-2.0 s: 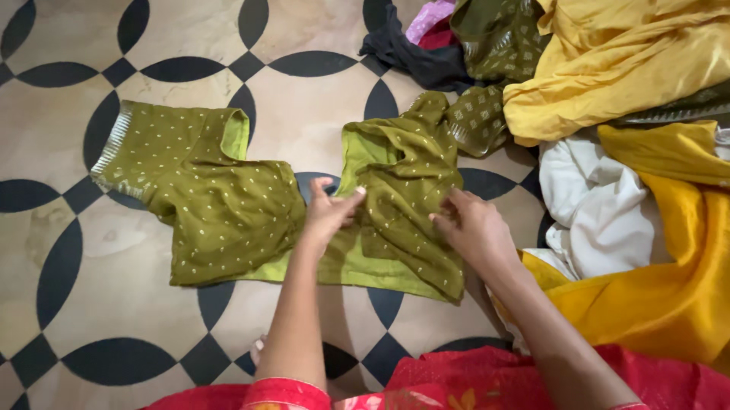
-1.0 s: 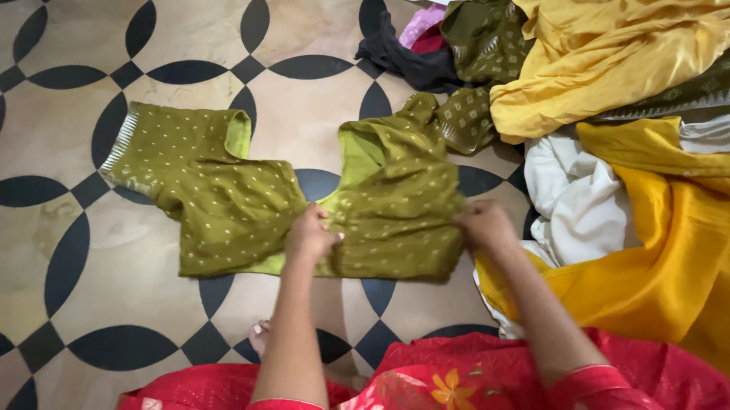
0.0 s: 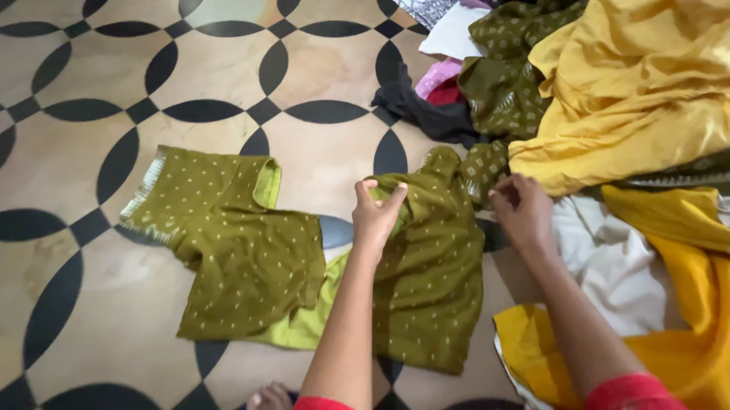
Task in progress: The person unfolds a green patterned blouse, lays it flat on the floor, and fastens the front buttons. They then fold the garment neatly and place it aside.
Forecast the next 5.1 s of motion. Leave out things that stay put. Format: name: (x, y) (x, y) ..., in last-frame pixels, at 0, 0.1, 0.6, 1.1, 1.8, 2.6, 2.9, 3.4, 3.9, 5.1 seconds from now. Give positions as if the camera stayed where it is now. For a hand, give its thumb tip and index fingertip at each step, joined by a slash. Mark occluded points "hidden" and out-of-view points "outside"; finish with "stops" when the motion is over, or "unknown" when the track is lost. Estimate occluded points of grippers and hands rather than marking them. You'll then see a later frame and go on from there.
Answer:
olive green dotted blouse: (310, 273) (309, 271) (298, 252) (303, 260) (296, 255) (301, 260) (302, 261) (303, 260) (305, 260) (323, 256)
dark green diamond-patterned cloth: (485, 171) (480, 172) (496, 166) (496, 185) (510, 177) stops
left hand: (403, 191)/(376, 188) (403, 192)/(375, 186) (370, 191)/(361, 183) (394, 175)/(378, 210) (342, 200)/(333, 196) (336, 202)/(326, 195) (338, 200)/(327, 193) (342, 197)/(329, 189) (372, 209)/(360, 183) (322, 239)/(313, 232)
right hand: (491, 193)/(500, 187) (490, 181)/(507, 169) (500, 179)/(513, 154) (498, 187)/(514, 181) (411, 209)/(412, 204) (418, 176)/(411, 169) (429, 173)/(432, 173) (467, 180)/(473, 185) (474, 142)/(438, 156) (428, 331)/(412, 280)

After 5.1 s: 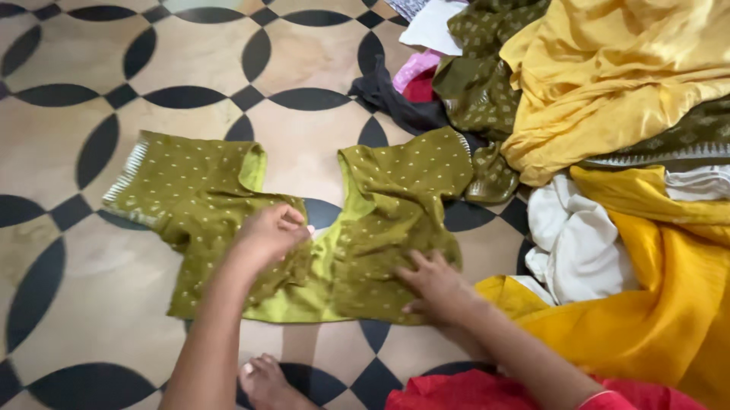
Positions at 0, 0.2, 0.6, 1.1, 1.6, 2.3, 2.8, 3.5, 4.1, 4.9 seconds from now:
olive green dotted blouse: (310, 248) (315, 244) (296, 240) (300, 238) (305, 242) (299, 261) (293, 257) (291, 259) (288, 249) (291, 258)
left hand: (310, 232)/(300, 225) (295, 288)/(280, 270) (318, 307)/(326, 273) (318, 315)/(330, 271) (322, 314)/(321, 275) (284, 281)/(273, 302) (310, 330)/(289, 334) (314, 334)/(286, 337) (299, 296)/(283, 299) (159, 213)/(174, 220)
right hand: (410, 316)/(394, 270) (453, 308)/(421, 266) (356, 328)/(349, 283) (348, 314)/(355, 286) (356, 304)/(365, 284) (364, 303)/(373, 288) (337, 246)/(332, 239) (330, 248)/(322, 241) (313, 263)/(305, 245) (224, 384)/(195, 347)

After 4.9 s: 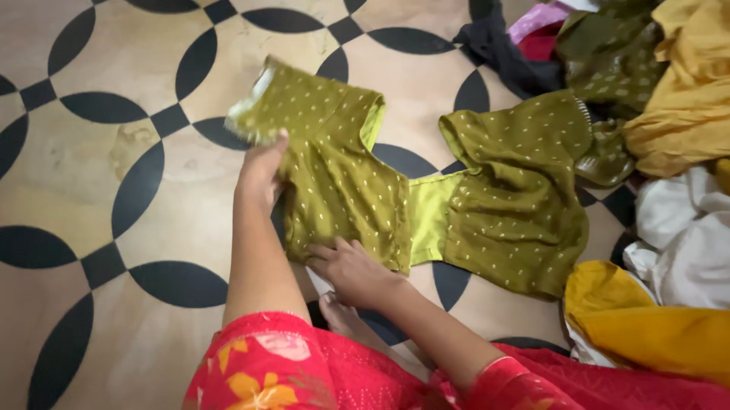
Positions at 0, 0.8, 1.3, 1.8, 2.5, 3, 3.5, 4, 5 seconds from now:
olive green dotted blouse: (401, 199) (418, 193) (422, 188) (418, 191) (443, 195) (418, 190) (416, 194) (419, 188) (417, 195)
left hand: (284, 130)/(289, 140) (383, 174)/(347, 140) (390, 158)/(361, 122) (497, 134)/(483, 137) (465, 129)/(445, 130) (469, 191)/(448, 175) (448, 187)/(451, 187) (435, 195)/(447, 179) (451, 247)/(435, 243)
right hand: (331, 302)/(308, 264) (379, 233)/(389, 194) (498, 272)/(502, 239) (489, 289)/(483, 250) (486, 284)/(484, 244) (483, 286)/(485, 248) (490, 285)/(493, 256) (495, 284)/(493, 251) (563, 241)/(572, 237)

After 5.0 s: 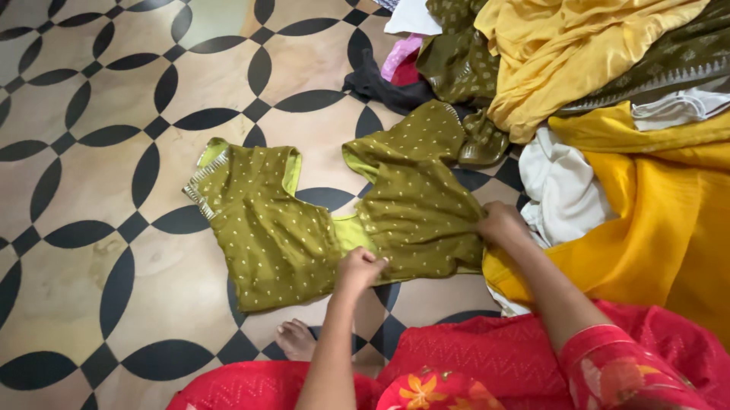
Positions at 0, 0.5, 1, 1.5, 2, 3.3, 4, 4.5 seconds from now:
olive green dotted blouse: (340, 228) (340, 229) (340, 229) (358, 229) (355, 228) (342, 234) (334, 234) (334, 238)
left hand: (384, 262)/(372, 263) (375, 263)/(370, 267) (361, 267)/(354, 264) (365, 163)/(358, 164) (371, 139)/(348, 134) (271, 255)/(257, 255) (341, 293)/(335, 271) (339, 300)/(334, 301)
right hand: (467, 227)/(477, 221) (467, 237)/(477, 225) (436, 224)/(445, 211) (382, 299)/(368, 272) (383, 305)/(365, 275) (449, 249)/(477, 216) (358, 296)/(356, 279) (357, 289)/(356, 279)

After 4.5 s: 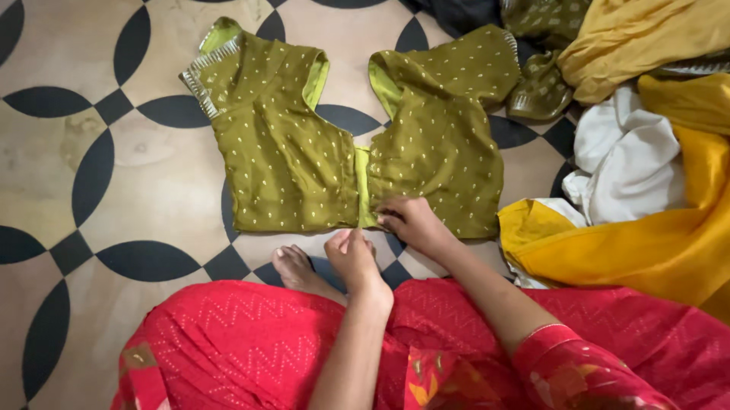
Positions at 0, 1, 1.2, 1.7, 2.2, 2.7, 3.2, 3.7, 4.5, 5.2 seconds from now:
left hand: (356, 228)/(349, 229) (331, 216)/(345, 203) (351, 211)/(349, 204) (353, 206)/(346, 212) (349, 207)/(352, 212) (353, 204)/(356, 208) (357, 203)/(360, 207) (358, 203)/(362, 209) stops
right hand: (379, 220)/(378, 209) (370, 212)/(371, 203) (367, 212)/(370, 204) (370, 212)/(370, 204) (375, 213)/(371, 205) (381, 210)/(378, 204) (381, 203)/(381, 194) (395, 210)/(378, 200) (393, 209)/(378, 200) (388, 217)/(376, 202)

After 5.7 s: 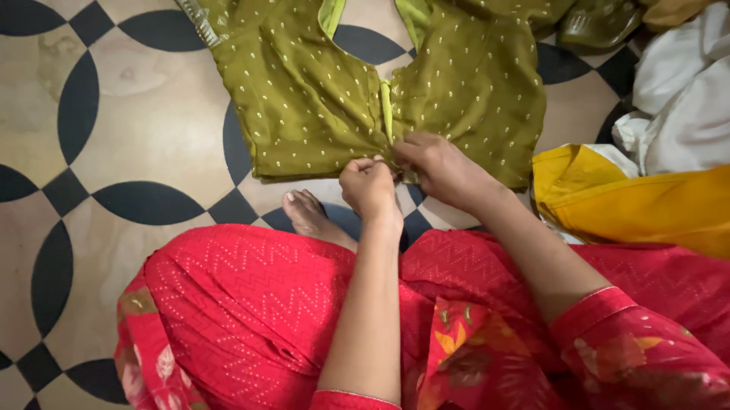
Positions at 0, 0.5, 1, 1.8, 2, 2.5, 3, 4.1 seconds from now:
olive green dotted blouse: (386, 93) (383, 97) (401, 108) (401, 118) (406, 118) (401, 117) (406, 118) (409, 116)
left hand: (381, 158)/(378, 162) (376, 138)/(362, 124) (391, 127)/(384, 137) (380, 103)/(376, 99) (386, 103)/(371, 96) (389, 105)/(381, 90) (397, 105)/(389, 87) (404, 100)/(394, 79)
right hand: (415, 169)/(402, 159) (410, 147)/(411, 130) (424, 121)/(432, 120) (429, 101)/(432, 89) (426, 101)/(437, 84) (425, 92)/(420, 94) (426, 113)/(421, 106) (423, 107)/(424, 98)

